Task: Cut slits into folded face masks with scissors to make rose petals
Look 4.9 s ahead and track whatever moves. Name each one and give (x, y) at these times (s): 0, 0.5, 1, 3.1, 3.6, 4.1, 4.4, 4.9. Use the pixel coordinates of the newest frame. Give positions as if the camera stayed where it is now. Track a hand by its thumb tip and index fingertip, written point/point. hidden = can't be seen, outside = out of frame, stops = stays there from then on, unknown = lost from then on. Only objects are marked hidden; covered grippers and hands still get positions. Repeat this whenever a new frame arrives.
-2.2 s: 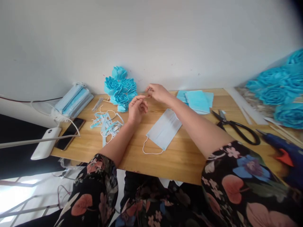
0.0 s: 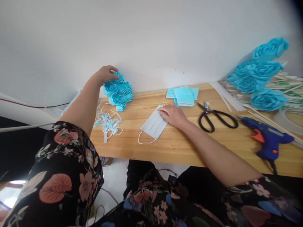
left hand: (119, 79)/(118, 72) (116, 79)/(118, 71) (117, 81)/(120, 73) (112, 87)/(106, 81) (111, 87)/(103, 81) (99, 83)/(98, 82) (107, 98)/(102, 91) (140, 111)/(142, 103)

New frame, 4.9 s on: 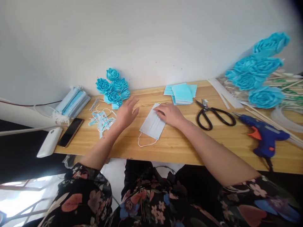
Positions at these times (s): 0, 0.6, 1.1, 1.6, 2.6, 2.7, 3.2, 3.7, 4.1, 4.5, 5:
white and pale blue face mask: (153, 122) (153, 123) (153, 123) (153, 123) (153, 123) (153, 123) (156, 122) (150, 115) (150, 115) (146, 118) (145, 110)
left hand: (137, 108)/(139, 100) (138, 116)/(141, 109) (123, 109)/(123, 101) (125, 101)/(123, 94) unknown
right hand: (158, 111)/(153, 111) (158, 112)/(153, 111) (158, 112)/(153, 112) (158, 112)/(153, 111) (157, 112)/(153, 111) (157, 112)/(153, 111) (164, 104)/(162, 104) (151, 101)/(152, 100) (159, 80)/(160, 85) (155, 89)/(153, 86) (148, 95)/(155, 105)

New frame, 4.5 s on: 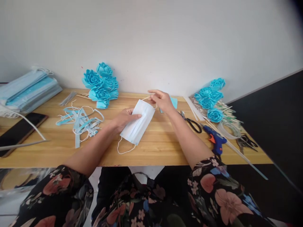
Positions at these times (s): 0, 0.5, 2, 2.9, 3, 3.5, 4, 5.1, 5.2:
white and pale blue face mask: (138, 122) (138, 113) (143, 115) (142, 104) (142, 105) (139, 114) (136, 111) (139, 118) (138, 120)
left hand: (143, 116)/(142, 115) (139, 108)/(138, 109) (142, 118)/(141, 116) (125, 98)/(123, 106) (125, 98)/(124, 105) (140, 112)/(137, 113) (134, 104)/(131, 109) (143, 115)/(139, 116) (142, 117)/(139, 117)
right hand: (150, 95)/(147, 92) (145, 100)/(148, 110) (150, 99)/(155, 106) (156, 94)/(161, 103) (156, 94)/(161, 104) (154, 95)/(147, 97) (141, 105)/(143, 111) (150, 98)/(149, 109) (146, 101)/(146, 109)

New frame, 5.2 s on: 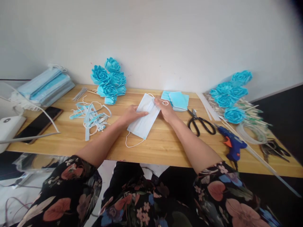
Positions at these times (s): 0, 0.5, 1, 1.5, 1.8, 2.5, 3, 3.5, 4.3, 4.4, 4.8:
white and pale blue face mask: (144, 117) (147, 115) (150, 103) (145, 101) (140, 115) (144, 117) (145, 119) (153, 116) stops
black scissors: (198, 121) (198, 121) (198, 121) (198, 121) (198, 121) (198, 121) (193, 123) (189, 140) (188, 144) stops
left hand: (149, 113)/(145, 114) (149, 116)/(148, 115) (141, 103)/(140, 105) (128, 90)/(129, 95) (126, 87)/(145, 100) (148, 117)/(145, 112) (149, 115)/(145, 113) (163, 106)/(166, 101) (193, 108)/(191, 110) (193, 108)/(192, 110) (122, 127)/(123, 128)
right hand: (154, 98)/(154, 106) (153, 100)/(156, 106) (161, 94)/(159, 97) (163, 92)/(162, 102) (156, 97)/(157, 106) (199, 95)/(194, 98) (195, 125)/(198, 122) (195, 150)/(189, 135) (192, 150)/(188, 141) stops

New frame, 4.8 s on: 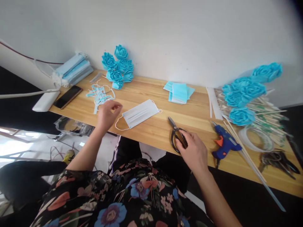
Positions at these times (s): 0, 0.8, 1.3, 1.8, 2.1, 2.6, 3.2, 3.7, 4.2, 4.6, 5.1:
white and pale blue face mask: (141, 113) (141, 113) (142, 115) (143, 118) (141, 116) (146, 108) (145, 99) (138, 100) (137, 102) (139, 106) (140, 104)
black scissors: (176, 132) (194, 135) (184, 129) (156, 103) (159, 99) (172, 92) (167, 94) (166, 99) (173, 93) (159, 99) (168, 94)
left hand: (119, 107)/(121, 108) (104, 99)/(108, 94) (146, 104)/(145, 102) (149, 105)/(148, 103) (151, 104)/(152, 93) (146, 103)/(149, 102) (143, 90)/(146, 93) (141, 91)/(142, 90) (142, 93)/(143, 93) (147, 100)/(150, 98) (146, 99)/(145, 101)
right hand: (179, 139)/(178, 132) (189, 134)/(198, 130) (176, 128)/(177, 116) (154, 104)/(154, 99) (152, 101)/(154, 95) (161, 93)/(169, 87) (160, 92)/(161, 92) (156, 98)/(156, 98) (161, 93)/(166, 92) (150, 102)/(153, 96) (158, 94)/(163, 90)

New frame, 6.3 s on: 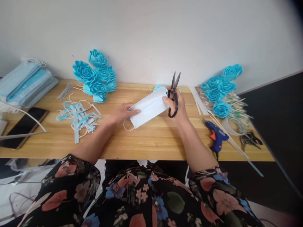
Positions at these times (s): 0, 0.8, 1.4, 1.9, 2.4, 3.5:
white and pale blue face mask: (149, 108) (143, 99) (140, 109) (135, 123) (131, 110) (132, 114)
black scissors: (173, 96) (171, 96) (168, 100) (158, 105) (164, 102) (158, 112)
left hand: (141, 112)/(139, 111) (125, 96)/(125, 101) (120, 89)/(134, 97) (143, 121)/(142, 121) (134, 103)/(131, 102) (138, 108)/(135, 107)
right hand: (161, 97)/(164, 90) (161, 99)/(163, 90) (158, 104)/(157, 94) (150, 111)/(148, 101) (156, 102)/(153, 97) (149, 115)/(144, 113)

